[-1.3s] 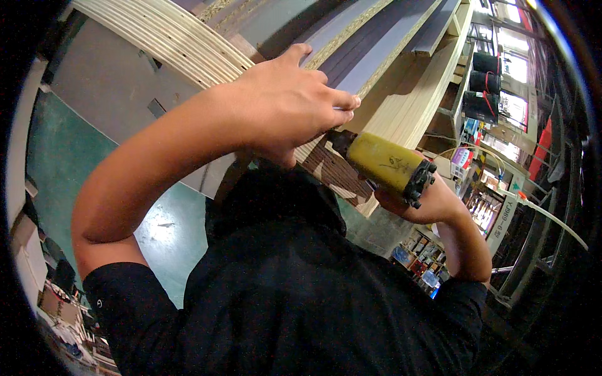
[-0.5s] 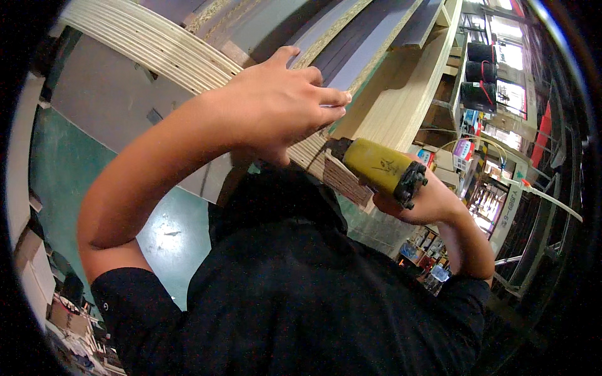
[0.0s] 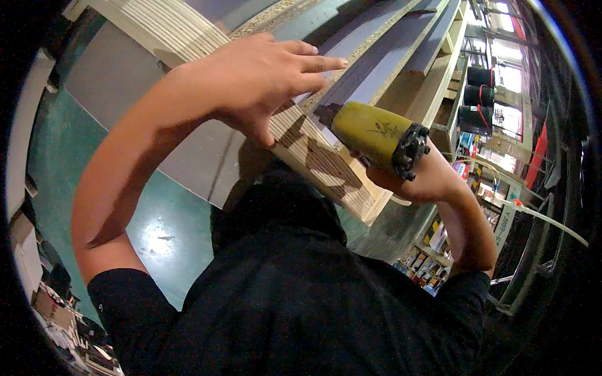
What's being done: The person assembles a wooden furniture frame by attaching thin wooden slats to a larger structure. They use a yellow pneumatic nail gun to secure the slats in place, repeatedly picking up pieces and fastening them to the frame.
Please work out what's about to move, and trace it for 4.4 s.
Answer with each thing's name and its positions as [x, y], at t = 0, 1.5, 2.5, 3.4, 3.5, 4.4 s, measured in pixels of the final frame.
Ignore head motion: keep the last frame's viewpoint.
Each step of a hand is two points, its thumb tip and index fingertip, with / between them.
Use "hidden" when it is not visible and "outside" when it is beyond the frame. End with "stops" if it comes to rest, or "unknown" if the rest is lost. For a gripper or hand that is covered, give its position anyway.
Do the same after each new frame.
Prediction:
yellow pneumatic nail gun: [376, 134] [379, 154] [360, 237] [327, 146] [324, 163] [333, 237]
curved purple particleboard slat: [372, 39] [387, 27] [412, 8] stops
curved purple particleboard slat: [273, 14] [273, 14] [273, 14] [273, 14] [273, 14] outside
left hand: [258, 127]/[329, 80] [266, 133]/[322, 91] [226, 57]/[244, 30] [279, 57]/[265, 31] [270, 59]/[252, 46] [247, 28]/[259, 25]
right hand: [369, 179]/[361, 141] [374, 198]/[353, 161] [353, 267]/[344, 243] [322, 202]/[313, 145] [319, 213]/[314, 157] [330, 263]/[332, 239]

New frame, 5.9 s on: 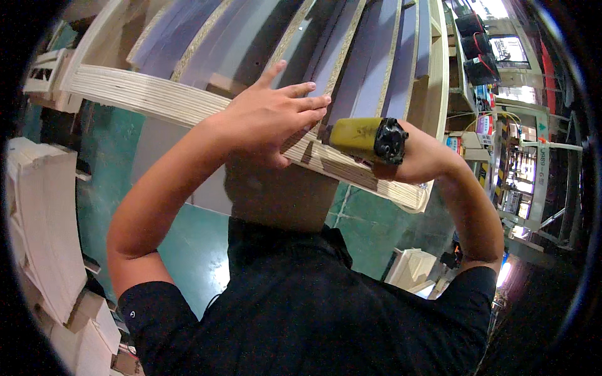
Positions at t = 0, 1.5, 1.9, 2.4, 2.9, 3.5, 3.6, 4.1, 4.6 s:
yellow pneumatic nail gun: [365, 137] [376, 127] [320, 94] [301, 95] [297, 99] [294, 99] [295, 99] [303, 97] [304, 98]
curved purple particleboard slat: [350, 38] outside stops
curved purple particleboard slat: [296, 23] [296, 23] [302, 15] [303, 15] [308, 2] outside outside outside [312, 1]
left hand: [279, 159]/[323, 110] [264, 147]/[305, 76] [243, 142]/[275, 69] [246, 140]/[274, 70] [247, 143]/[281, 85] [244, 147]/[276, 92] [245, 145]/[275, 89] [245, 145]/[286, 91] [246, 143]/[288, 91]
right hand: [375, 174]/[360, 151] [385, 165]/[372, 143] [336, 139]/[318, 117] [314, 136]/[296, 114] [315, 140]/[296, 119] [307, 139]/[290, 118] [307, 139]/[290, 115] [311, 140]/[292, 108] [307, 140]/[292, 107]

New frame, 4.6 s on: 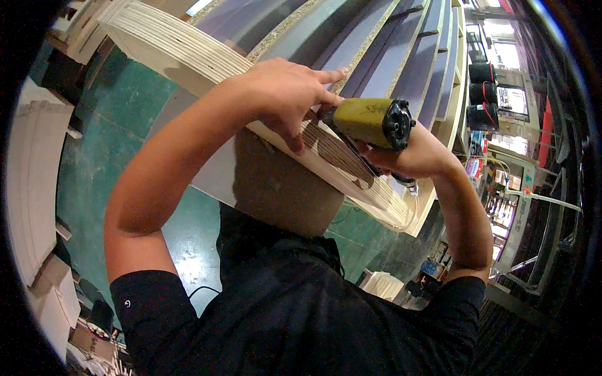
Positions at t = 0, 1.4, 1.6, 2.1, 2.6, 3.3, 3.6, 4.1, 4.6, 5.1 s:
yellow pneumatic nail gun: [369, 121] [360, 233] [376, 206] [330, 83] [306, 66] [307, 69] [315, 35] [237, 12] stops
curved purple particleboard slat: [376, 30] [390, 4] stops
curved purple particleboard slat: [287, 23] [287, 23] [287, 23] outside outside outside outside stops
curved purple particleboard slat: [207, 11] [207, 11] [207, 11] [207, 11] [207, 11] [207, 11] [207, 11] outside outside outside
left hand: [292, 145]/[343, 107] [219, 116]/[263, 61] [229, 110]/[265, 70] [219, 95]/[279, 46] [227, 90]/[276, 49] [226, 95]/[275, 50] [177, 62]/outside [177, 71]/[235, 9] stops
right hand: [365, 159]/[353, 125] [353, 264]/[347, 234] [366, 242]/[364, 198] [333, 130]/[319, 99] [301, 106]/[286, 76] [308, 111]/[292, 79] [314, 77]/[304, 54] [235, 47]/[226, 30] [238, 49]/[230, 27] [234, 44]/[227, 26]

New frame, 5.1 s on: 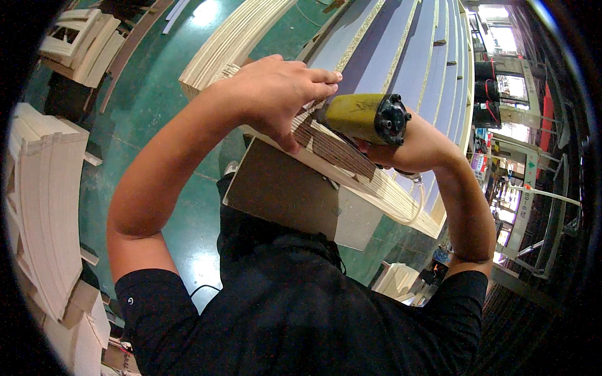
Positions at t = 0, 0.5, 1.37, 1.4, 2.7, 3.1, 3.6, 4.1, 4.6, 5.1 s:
yellow pneumatic nail gun: [362, 118] [360, 114] [388, 235] [388, 239] [351, 235] [350, 234] [351, 233] [351, 233] [349, 233] [353, 245]
curved purple particleboard slat: [362, 33] [364, 32] outside stops
left hand: [285, 144]/[332, 86] [285, 145]/[331, 87] [292, 113]/[301, 87] [288, 107]/[292, 90] [272, 90]/[271, 77] [262, 87]/[266, 75] [261, 85]/[265, 68] [253, 84]/[260, 69] [251, 86]/[260, 72] [256, 83]/[257, 76]
right hand: [365, 152]/[350, 125] [367, 153]/[347, 121] [389, 255]/[384, 233] [387, 262]/[383, 241] [347, 250]/[348, 242] [346, 248]/[346, 240] [347, 248]/[348, 241] [346, 247]/[347, 240] [343, 247]/[345, 238] [346, 258]/[347, 248]

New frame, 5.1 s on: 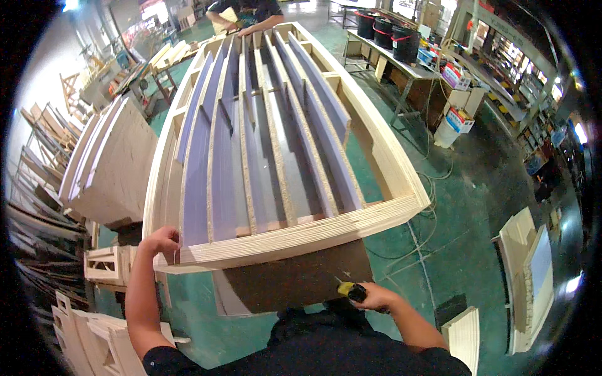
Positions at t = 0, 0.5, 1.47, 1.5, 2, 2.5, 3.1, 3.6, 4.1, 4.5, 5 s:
yellow pneumatic nail gun: [352, 290] [423, 284] [466, 209] [462, 202] [388, 95] [309, 31] [293, 69] [289, 71] [287, 71] [289, 66] [279, 48]
curved purple particleboard slat: [309, 92] [309, 92] [309, 92] [309, 92] [309, 92] [309, 92] [297, 90] [298, 87] [297, 87] [296, 89] [293, 69]
left hand: [177, 248]/[178, 245] [395, 268]/[391, 266] [431, 169]/[426, 172] [428, 166]/[423, 169] [383, 99]/[378, 99] [308, 80]/[296, 80] [303, 94]/[296, 95] [303, 92]/[296, 92] [303, 92]/[296, 93] [303, 95]/[295, 95] [297, 69]/[288, 70]
right hand: [352, 306]/[349, 297] [417, 294]/[418, 291] [465, 213]/[465, 216] [463, 207]/[463, 210] [393, 98]/[388, 96] [314, 28]/[305, 27] [300, 60]/[288, 69] [297, 64]/[287, 71] [297, 65]/[287, 72] [296, 60]/[290, 67] [287, 43]/[279, 49]

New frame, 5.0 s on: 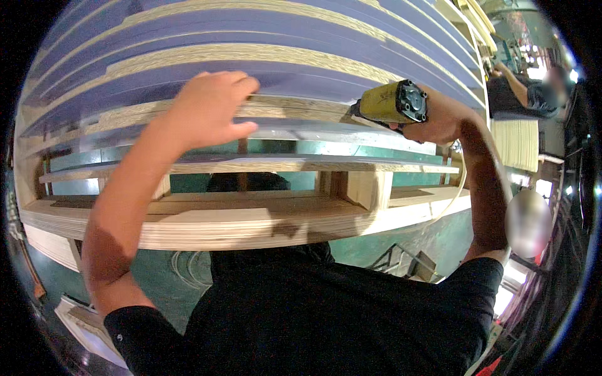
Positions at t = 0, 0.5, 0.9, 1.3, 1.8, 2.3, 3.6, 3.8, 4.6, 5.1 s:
yellow pneumatic nail gun: [390, 103] [394, 116] [401, 118] [357, 45] [131, 33] [247, 11] [402, 71] [404, 72] outside outside
curved purple particleboard slat: [254, 53] [254, 53] [254, 53] [254, 53] [216, 50] [185, 55] [290, 59] [284, 60] [212, 57] [212, 57]
curved purple particleboard slat: [259, 8] [259, 8] [259, 8] [259, 8] [259, 8] [259, 8] [259, 8] [259, 8] [254, 22] [248, 18]
left hand: [248, 125]/[249, 93] [292, 123]/[296, 105] [295, 127]/[295, 104] [186, 79]/[183, 37] [141, 78]/[147, 57] [141, 83]/[141, 61] [302, 74]/[302, 55] [301, 75]/[299, 56] [157, 29]/[160, 9] [161, 28]/[165, 6]
right hand: [404, 137]/[392, 108] [405, 147]/[396, 118] [411, 144]/[403, 117] [378, 81]/[360, 43] [141, 55]/[148, 45] [260, 37]/[261, 28] [411, 98]/[402, 77] [415, 94]/[408, 75] outside outside

